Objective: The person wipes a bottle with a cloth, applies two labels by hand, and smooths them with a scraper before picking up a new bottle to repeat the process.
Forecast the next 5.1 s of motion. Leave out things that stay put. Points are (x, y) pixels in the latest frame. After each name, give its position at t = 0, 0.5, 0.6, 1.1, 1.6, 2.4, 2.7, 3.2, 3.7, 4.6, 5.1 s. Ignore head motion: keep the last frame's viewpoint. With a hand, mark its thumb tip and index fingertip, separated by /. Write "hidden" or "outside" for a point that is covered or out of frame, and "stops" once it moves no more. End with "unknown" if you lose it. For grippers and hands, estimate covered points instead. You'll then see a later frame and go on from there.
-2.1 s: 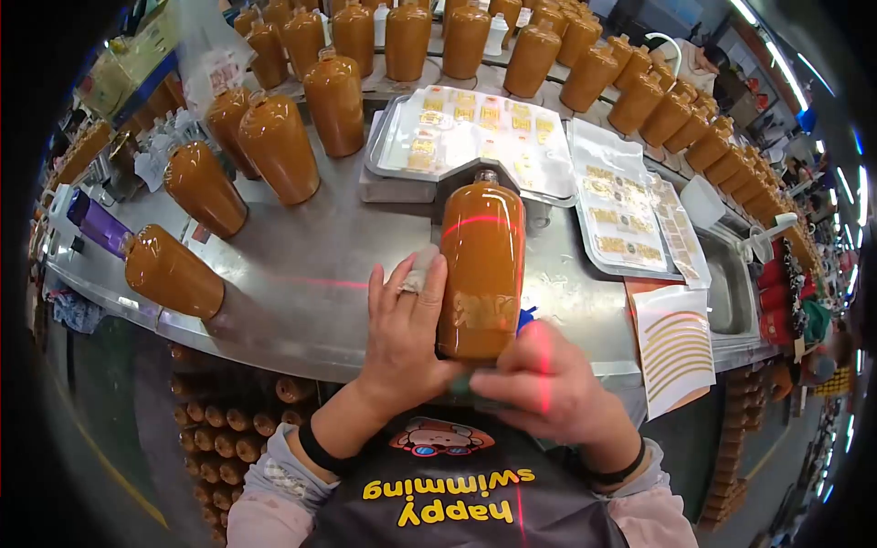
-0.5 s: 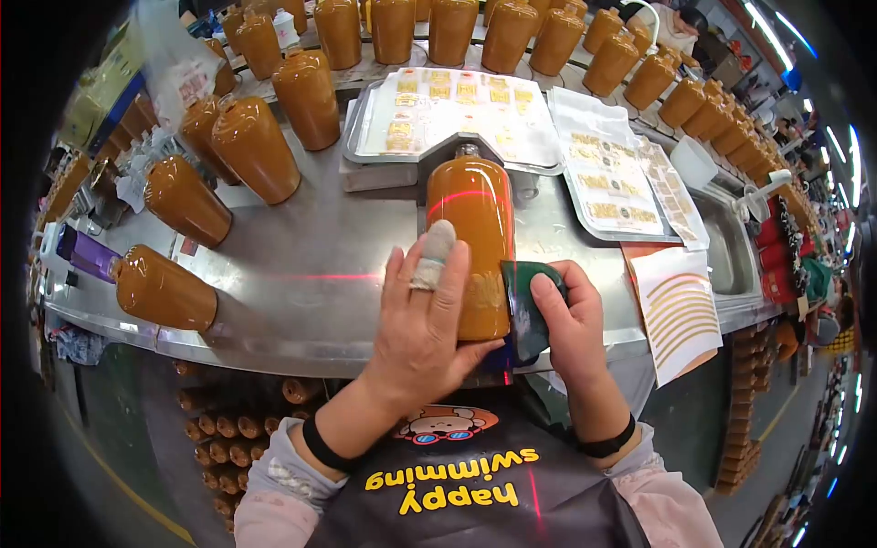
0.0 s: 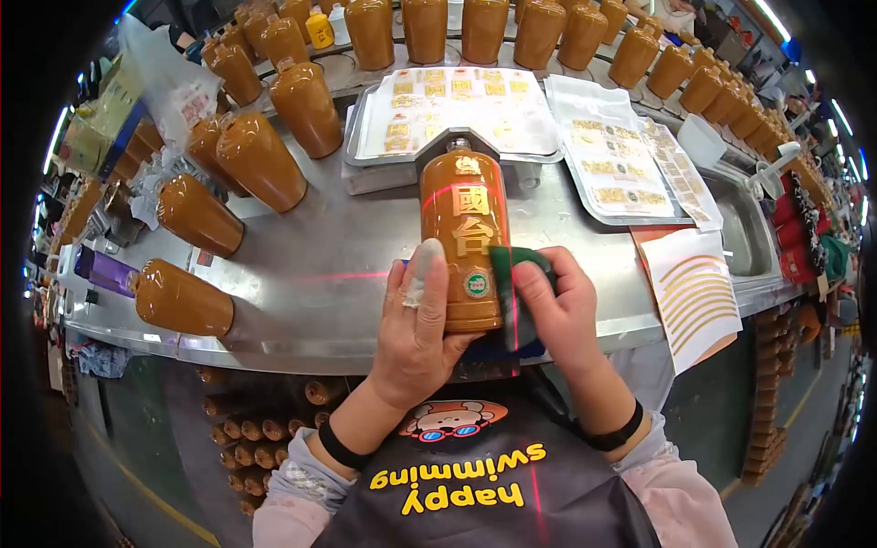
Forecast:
brown ceramic bottle with gold characters: (465, 240) (464, 239) (464, 238) (468, 235) (471, 232) (475, 233) (469, 238) (468, 237) (487, 246) (472, 243) (472, 243)
dark green plastic scraper: (519, 292) (523, 294) (526, 294) (533, 299) (535, 299) (530, 288) (547, 275) (543, 288) hidden hidden hidden
thin gold strip decal: hidden hidden hidden hidden hidden hidden hidden hidden hidden (684, 345) (621, 330)
left hand: (480, 332)/(437, 255) (438, 290)/(407, 232) (441, 300)/(409, 237) (468, 345)/(446, 277) (461, 260)/(479, 195) (484, 331)/(483, 241) (483, 331)/(438, 241) (477, 325)/(422, 240) (489, 327)/(440, 238) (468, 318)/(420, 246) (469, 333)/(412, 269)
right hand: (522, 266)/(525, 268) (523, 269)/(523, 271) (527, 270)/(526, 273) (536, 274)/(531, 283) (536, 276)/(535, 281) (535, 265)/(540, 265) (543, 262)/(550, 260) (538, 269)/(535, 263) (715, 309)/(707, 287) (701, 347)/(703, 337) (643, 339)/(647, 333)

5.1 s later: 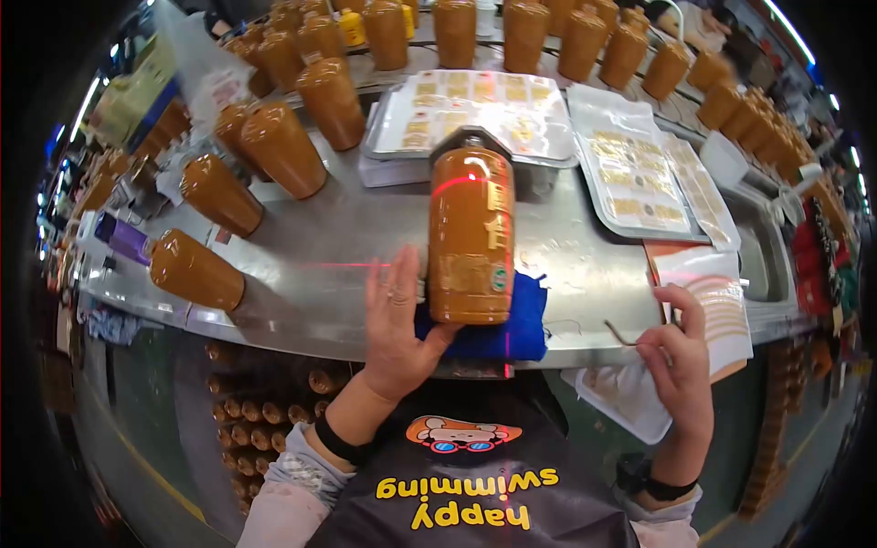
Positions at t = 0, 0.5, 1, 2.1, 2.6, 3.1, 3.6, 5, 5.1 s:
brown ceramic bottle with gold characters: (471, 233) (462, 234) (455, 231) (454, 230) (455, 230) (459, 230) (456, 230) stops
thin gold strip decal: (621, 337) (470, 319) (474, 313) (471, 309) (471, 310) (475, 310) (470, 309) (465, 312) (461, 311)
left hand: (462, 324)/(410, 253) (444, 322)/(430, 320) (436, 323)/(444, 285) (440, 297)/(409, 248) (443, 302)/(410, 247) (448, 304)/(413, 248) (441, 302)/(414, 247) (426, 337)/(431, 311) (420, 336)/(422, 309)
right hand: (643, 348)/(648, 341) (501, 326)/(507, 316) (500, 315)/(507, 306) (501, 308)/(508, 310) (501, 309)/(507, 309) (504, 304)/(513, 311) (492, 314)/(510, 313) (484, 313)/(510, 313) (480, 311)/(507, 312)

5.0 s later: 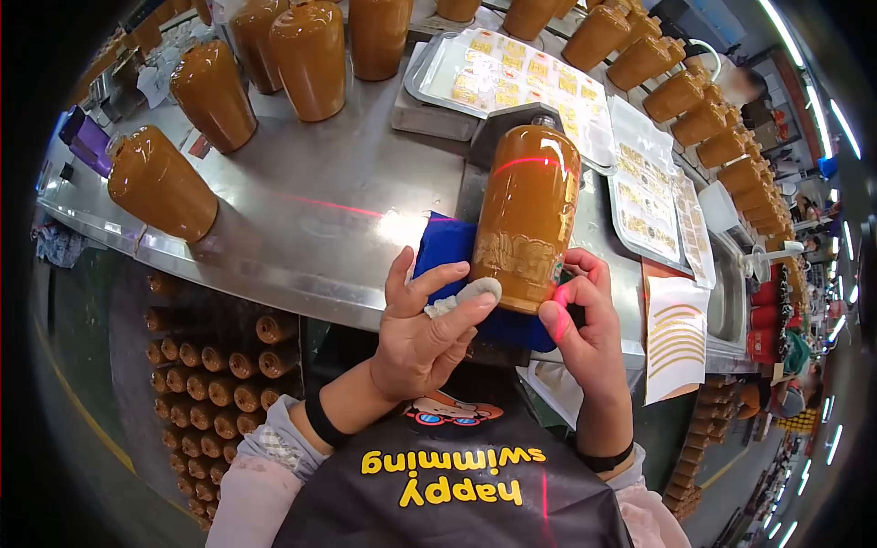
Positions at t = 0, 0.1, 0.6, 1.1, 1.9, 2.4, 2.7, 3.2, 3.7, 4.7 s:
thin gold strip decal: (519, 304) (515, 302) (540, 307) (550, 311) (561, 315) (555, 313) stops
left hand: (469, 323)/(491, 299) (458, 320)/(478, 294) (482, 332)/(500, 338) (505, 334)/(517, 346) (494, 334)/(516, 345) (493, 327)/(510, 334) (495, 326)/(517, 334) (483, 322)/(503, 330) (491, 325)/(516, 338) (491, 326)/(515, 337)
right hand: (537, 309)/(557, 313) (535, 307)/(555, 311) (559, 319)/(559, 315) (557, 331)/(568, 319) (594, 328)/(592, 331) (589, 323)/(591, 329) (589, 316)/(589, 324) (595, 328)/(604, 327) (588, 328)/(592, 329) (585, 324)/(590, 325)

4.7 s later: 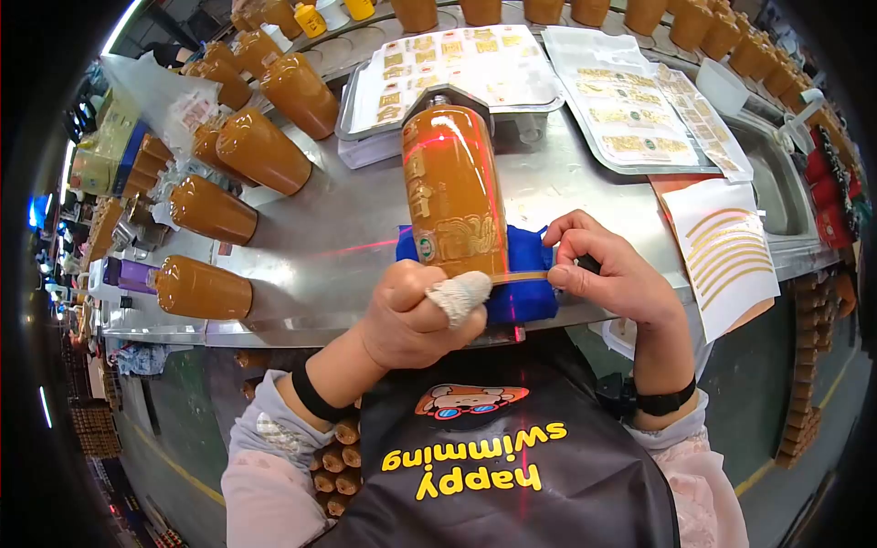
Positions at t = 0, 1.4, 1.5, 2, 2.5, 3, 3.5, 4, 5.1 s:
thin gold strip decal: (514, 277) (508, 278) (503, 277) (499, 277) (510, 277) (495, 280) hidden hidden (484, 283)
left hand: (458, 312)/(477, 315) (458, 313)/(474, 314) (456, 314)/(470, 317) (456, 315)/(471, 319) (462, 314)/(487, 315) (454, 316)/(472, 314) (480, 319)/(498, 315) (470, 316)/(491, 320) (461, 270)/(424, 220)
right hand: (551, 279)/(569, 277) (536, 277)/(552, 274) (535, 277)/(550, 272) (527, 274)/(541, 268) (530, 279)/(551, 274) (520, 274)/(537, 267) (522, 271)/(538, 266) (530, 266)/(548, 265) (501, 295)/(522, 275)

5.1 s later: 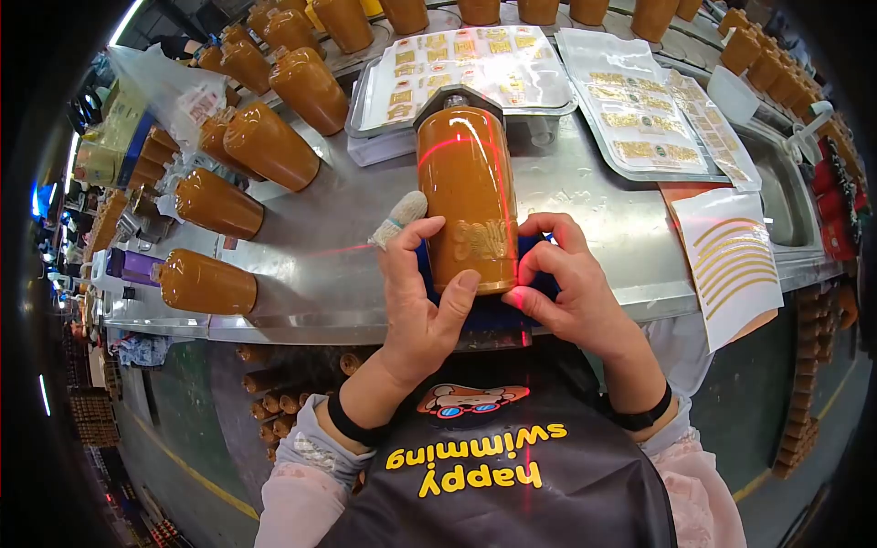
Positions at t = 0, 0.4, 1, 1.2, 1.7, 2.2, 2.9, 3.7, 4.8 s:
thin gold strip decal: (493, 288) (490, 288) (483, 289) (484, 288) (489, 288) (476, 288) (476, 287) (477, 287) hidden
left hand: (471, 274)/(435, 222) (464, 324)/(463, 300) (451, 321)/(450, 285) (450, 319)/(451, 284) (456, 315)/(459, 281) (457, 307)/(457, 266) (483, 292)/(456, 224) (445, 291)/(430, 240) (479, 318)/(493, 317)
right hand: (510, 300)/(531, 281) (509, 299)/(529, 282) (508, 301)/(529, 282) (508, 301)/(529, 282) (509, 300)/(528, 283) (514, 309)/(490, 283) (563, 289)/(561, 248) (555, 291)/(552, 254) (550, 281)/(551, 252)

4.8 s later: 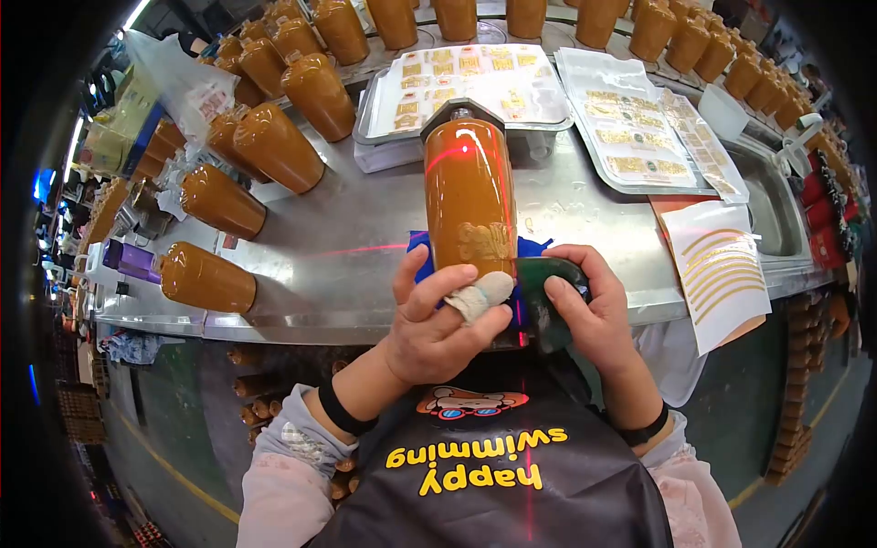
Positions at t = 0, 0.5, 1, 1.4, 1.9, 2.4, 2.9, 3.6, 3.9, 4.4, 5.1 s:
brown ceramic bottle with gold characters: (469, 205) (468, 204) (470, 204) (470, 204) (468, 202) (484, 194) (465, 215) (459, 228) (460, 224) (475, 199) (468, 204)
dark green plastic scraper: (548, 295) (521, 279) (525, 284) (527, 284) (534, 283) (613, 253) hidden hidden hidden hidden hidden
small gold text decal: hidden hidden hidden hidden hidden hidden hidden (667, 94) (668, 89) (651, 83) (480, 191)
left hand: (481, 316)/(496, 314) (479, 286)/(461, 218) (472, 293)/(431, 222) (473, 298)/(423, 220) (490, 286)/(440, 205) (502, 317)/(523, 303) (407, 267)/(404, 237) (418, 242)/(416, 234) (421, 242)/(421, 236) (443, 267)/(423, 207) (485, 304)/(426, 196)
right hand: (549, 281)/(549, 256) (517, 264)/(528, 246) (518, 268)/(528, 250) (521, 268)/(528, 254) (527, 268)/(534, 254) (614, 248)/(604, 214) (710, 124)/(697, 114) (667, 87)/(672, 87) (673, 90)/(680, 95) (658, 87)/(663, 83) (489, 161)/(493, 145)

